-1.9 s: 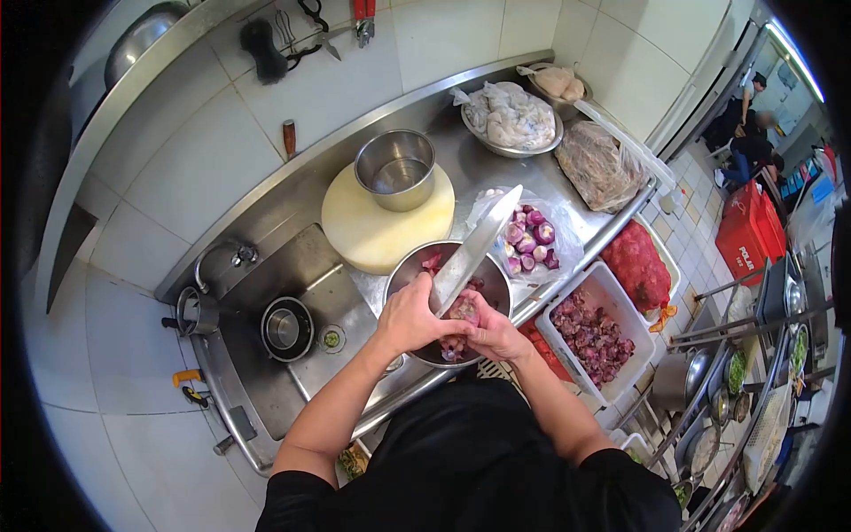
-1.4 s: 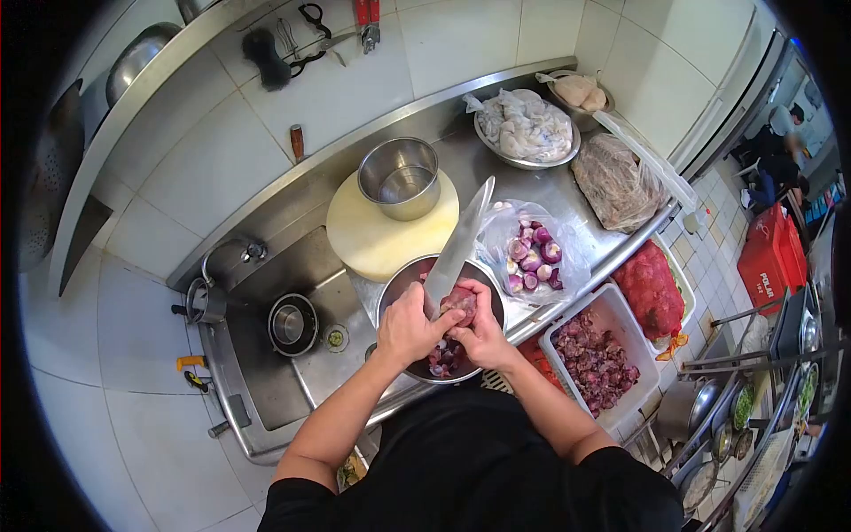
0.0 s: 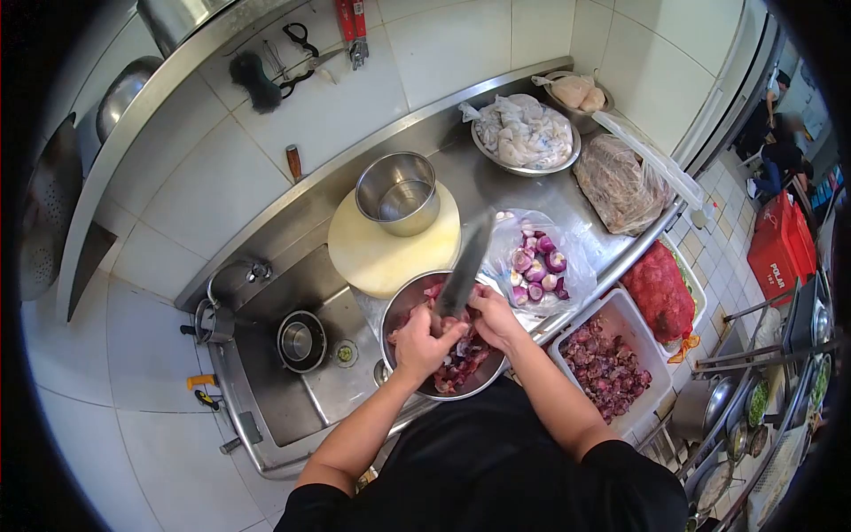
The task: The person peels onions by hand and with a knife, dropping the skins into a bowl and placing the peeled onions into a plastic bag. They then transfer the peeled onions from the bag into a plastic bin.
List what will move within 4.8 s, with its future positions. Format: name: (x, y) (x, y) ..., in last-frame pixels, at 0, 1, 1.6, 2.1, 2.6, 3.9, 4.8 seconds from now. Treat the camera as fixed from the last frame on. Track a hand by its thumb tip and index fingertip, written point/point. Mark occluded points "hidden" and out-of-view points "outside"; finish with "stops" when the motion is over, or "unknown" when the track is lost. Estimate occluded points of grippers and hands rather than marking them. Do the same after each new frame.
large knife with yellow handle: (457, 289) (454, 267) (450, 274) (419, 269) (428, 285) (466, 298) (425, 272)
red onion: (468, 311) (466, 296) (447, 309) (450, 304) (463, 284) (475, 311) (473, 296)
left hand: (465, 327)/(435, 325) (479, 313)/(433, 291) (463, 311)/(432, 306) (435, 292)/(425, 298) (441, 318)/(419, 317) (463, 324)/(432, 311) (442, 316)/(407, 304)
right hand: (465, 292)/(455, 285) (483, 276)/(455, 275) (457, 284)/(444, 296) (458, 301)/(447, 292) (471, 281)/(457, 275) (473, 293)/(464, 290) (491, 297)/(474, 276)

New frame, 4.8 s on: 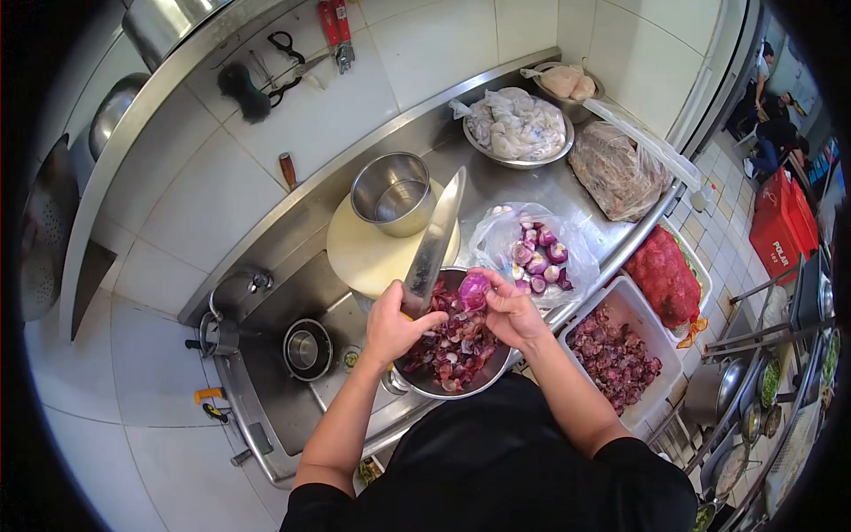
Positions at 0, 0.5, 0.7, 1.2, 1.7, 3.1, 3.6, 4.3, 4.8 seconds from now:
large knife with yellow handle: (424, 270) (436, 267) (416, 267) (421, 272) (467, 270) (412, 278) (439, 271) (461, 285) (439, 265)
red onion: (473, 291) (468, 288) (478, 283) (477, 291) (476, 310) (496, 276) (481, 301) (481, 290) (471, 300)
left hand: (444, 313)/(407, 304) (448, 300)/(439, 298) (428, 296)/(420, 298) (445, 317)/(407, 304) (476, 324)/(438, 300) (427, 325)/(424, 308) (458, 319)/(437, 292) (462, 334)/(454, 306) (462, 324)/(429, 294)
right hand: (492, 290)/(474, 271) (469, 297)/(476, 273) (482, 290)/(488, 269) (495, 288)/(471, 273) (501, 304)/(469, 306) (511, 274)/(499, 272) (499, 286)/(469, 282) (494, 276)/(475, 276) (487, 285)/(460, 293)

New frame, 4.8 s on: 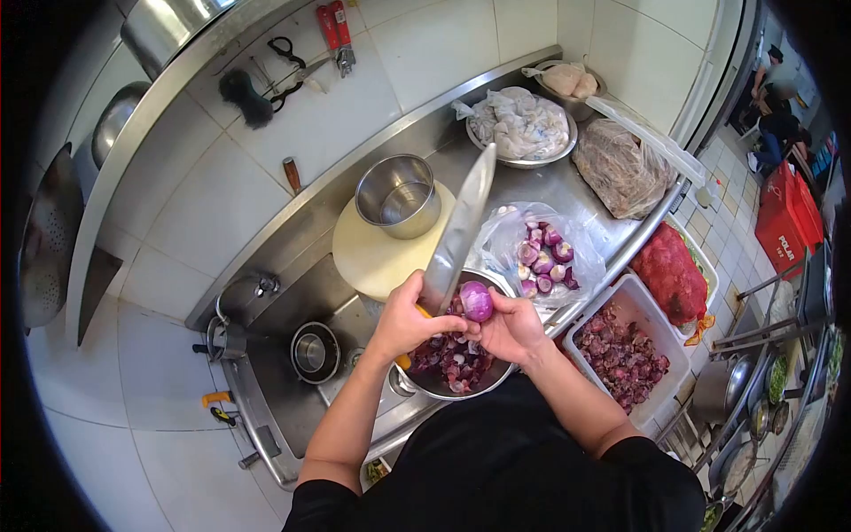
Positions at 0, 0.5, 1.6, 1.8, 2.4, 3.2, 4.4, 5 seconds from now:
large knife with yellow handle: (444, 266) (462, 282) (473, 288) (465, 289) (464, 280) (438, 288) (459, 283) (429, 287)
red onion: (476, 301) (470, 322) (482, 312) (490, 299) (472, 316) (488, 286) (480, 305) (495, 294)
left hand: (468, 325)/(434, 296) (467, 333)/(447, 303) (475, 328)/(457, 313) (474, 337)/(452, 319) (471, 332)/(441, 298) (451, 323)/(447, 308) (480, 322)/(471, 292) (455, 319)/(444, 303)
right hand: (493, 285)/(465, 294) (474, 302)/(464, 309) (486, 287)/(471, 285) (498, 277)/(483, 274) (478, 293)/(476, 291) (501, 272)/(484, 272) (507, 300)/(488, 282) (497, 304)/(501, 277)

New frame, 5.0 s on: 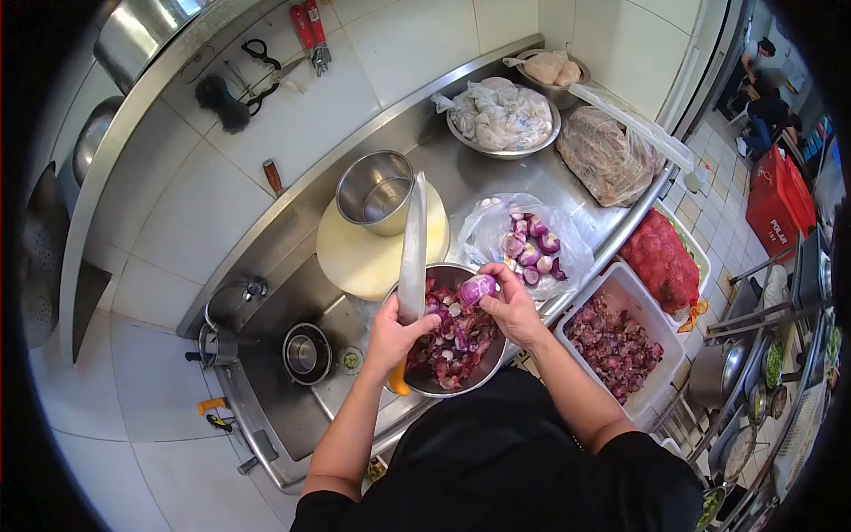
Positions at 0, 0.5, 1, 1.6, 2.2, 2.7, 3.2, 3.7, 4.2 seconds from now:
large knife with yellow handle: (411, 285) (430, 280) (415, 284) (401, 294) (396, 324) (393, 324) (402, 313) (410, 311) (441, 280)
red onion: (479, 290) (460, 297) (509, 268) hidden hidden hidden hidden hidden hidden
red onion: hidden hidden hidden hidden hidden hidden hidden (633, 308) (464, 314)
left hand: (438, 317)/(428, 300) (461, 312)/(449, 292) (434, 314)/(425, 303) (407, 312)/(399, 320) (388, 335)/(391, 344) (389, 338)/(389, 353) (397, 328)/(394, 344) (424, 332)/(403, 337) (466, 333)/(431, 305)
right hand: (480, 300)/(484, 272) (465, 311)/(474, 290) (501, 284)/(517, 261) (510, 235)/(525, 217) (604, 340)/(615, 332) (600, 321)/(615, 325) (638, 324)/(637, 319) (637, 301)/(635, 296) (478, 327)/(456, 295)

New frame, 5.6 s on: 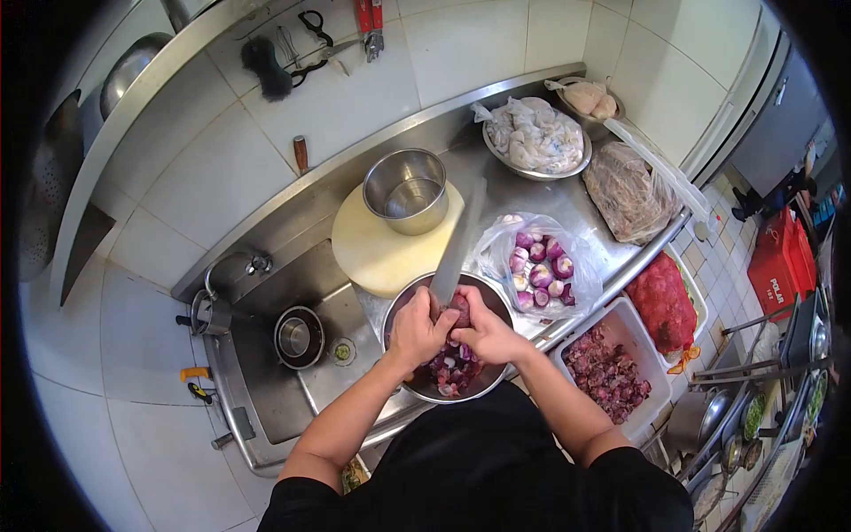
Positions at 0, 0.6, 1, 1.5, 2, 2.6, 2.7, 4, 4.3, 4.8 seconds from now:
large knife with yellow handle: (447, 275) (433, 281) (472, 299) (456, 276) (459, 271) (460, 270) (464, 275) (460, 276) (476, 283) (463, 280)
red onion: (456, 310) (453, 317) (482, 311) (470, 308) (472, 300) (458, 307) (460, 311) (475, 308) (478, 316) (471, 311)
left hand: (461, 310)/(434, 306) (442, 299)/(435, 310) (477, 335)/(457, 329) (483, 327)/(437, 297) (485, 309)/(439, 299) (473, 303)/(441, 301) (471, 306)/(441, 301) (470, 332)/(430, 297) (475, 333)/(445, 298) (468, 335)/(430, 293)
right hand: (454, 334)/(452, 293) (465, 317)/(455, 301) (480, 287)/(476, 280) (494, 299)/(466, 287) (494, 299)/(470, 281) (478, 297)/(466, 279) (474, 299)/(457, 292) (489, 301)/(480, 301) stops

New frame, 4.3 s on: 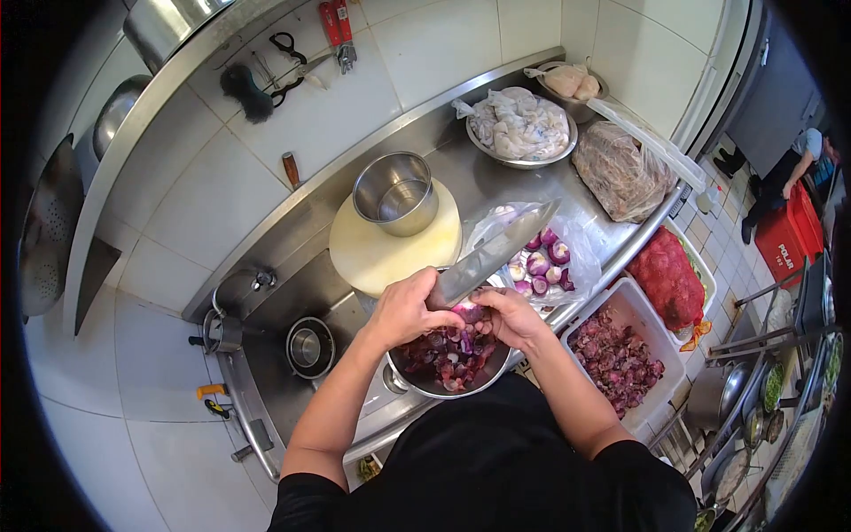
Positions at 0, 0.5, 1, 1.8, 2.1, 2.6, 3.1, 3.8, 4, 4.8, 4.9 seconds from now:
large knife with yellow handle: (463, 277) (449, 275) (466, 278) (419, 273) (445, 269) (427, 265) (421, 267) (445, 264) (449, 267) (444, 280) (446, 279)
red onion: (469, 309) (461, 304) (469, 305) (472, 288) (467, 293) (471, 280) (470, 293) (466, 305) (471, 301) (462, 315) (463, 316)
left hand: (465, 326)/(433, 294) (458, 328)/(419, 290) (462, 310)/(431, 297) (446, 321)/(405, 305) (471, 320)/(430, 299) (451, 307)/(427, 302) (445, 307)/(414, 295) (467, 323)/(427, 301) (468, 323)/(427, 304) (458, 331)/(428, 302) (460, 330)/(432, 309)
right hand: (477, 295)/(468, 295) (475, 292)/(466, 295) (478, 283)/(465, 286) (488, 290)/(471, 277) (475, 299)/(461, 277) (475, 285)/(478, 270) (473, 312)/(475, 277) (485, 313)/(473, 292) (489, 307)/(480, 288) (464, 327)/(466, 300) (462, 328)/(466, 299)

